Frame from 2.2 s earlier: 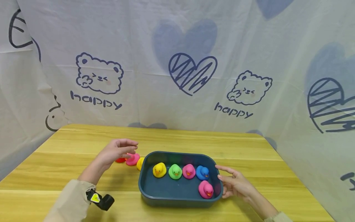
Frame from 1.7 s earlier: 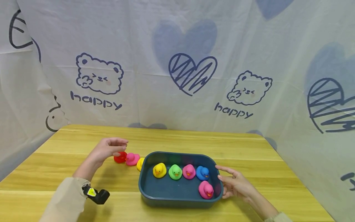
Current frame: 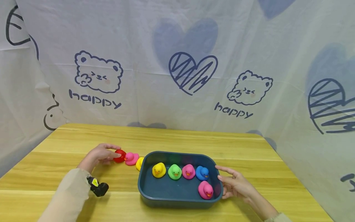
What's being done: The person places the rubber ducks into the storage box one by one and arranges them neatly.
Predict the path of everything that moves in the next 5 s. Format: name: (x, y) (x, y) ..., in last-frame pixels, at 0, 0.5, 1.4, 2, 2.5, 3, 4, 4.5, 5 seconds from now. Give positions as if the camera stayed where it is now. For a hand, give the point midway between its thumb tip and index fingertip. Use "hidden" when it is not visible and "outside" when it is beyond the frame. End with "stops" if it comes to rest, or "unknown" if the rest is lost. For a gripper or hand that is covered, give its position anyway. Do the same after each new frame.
red rubber duck: (120, 156) (119, 156) (123, 144) (135, 145) (147, 147) (159, 155) (179, 174) (185, 180) (187, 186)
left hand: (123, 151) (122, 152) (128, 142) (141, 142) (151, 144) (161, 154) (179, 170) (183, 174) (185, 179)

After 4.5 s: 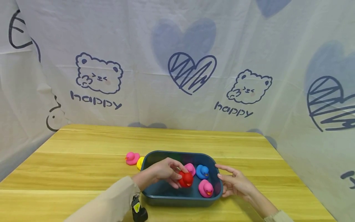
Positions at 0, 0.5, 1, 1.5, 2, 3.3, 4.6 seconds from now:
red rubber duck: (185, 179) (187, 184) (189, 189) (189, 190) stops
left hand: (184, 173) (185, 178) (183, 182) (183, 182) (184, 179) (158, 151) (132, 146)

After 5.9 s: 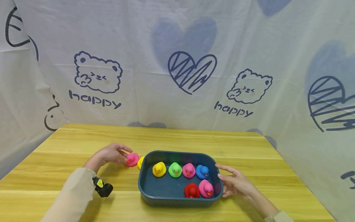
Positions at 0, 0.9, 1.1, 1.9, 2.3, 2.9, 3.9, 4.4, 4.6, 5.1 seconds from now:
pink rubber duck: (132, 159) (131, 160) (129, 160) (129, 153) (131, 148) (142, 147) (167, 158) (174, 165) (175, 169) (177, 177)
left hand: (132, 155) (132, 157) (131, 156) (134, 150) (134, 144) (141, 142) (165, 149) (173, 156) (175, 159) (177, 167)

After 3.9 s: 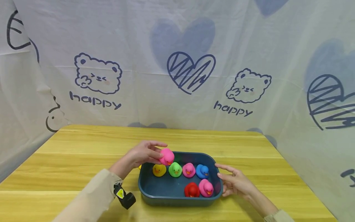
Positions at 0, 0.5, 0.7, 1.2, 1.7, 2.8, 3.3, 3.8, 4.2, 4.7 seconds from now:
pink rubber duck: (166, 157) (173, 164) (175, 168) (177, 177) (178, 185) (176, 190) stops
left hand: (164, 149) (173, 156) (175, 159) (176, 166) (176, 174) (172, 172) (166, 161) (155, 152) (149, 147) (143, 147)

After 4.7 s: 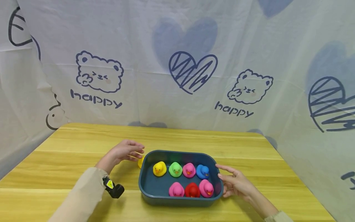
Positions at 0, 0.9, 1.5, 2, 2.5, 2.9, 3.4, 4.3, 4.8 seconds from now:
yellow rubber duck: (141, 162) (141, 162) (140, 161) (138, 164) (137, 163) (137, 161) (136, 155) (148, 150) (159, 157)
left hand: (144, 146) (144, 153) (144, 157) (141, 160) (140, 156) (139, 153) (137, 149) (148, 143) (159, 150)

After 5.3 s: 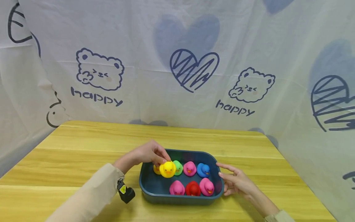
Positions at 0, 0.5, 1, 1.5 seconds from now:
yellow rubber duck: (168, 170) (166, 178) (162, 184) hidden
left hand: (167, 159) (167, 167) (165, 173) unknown

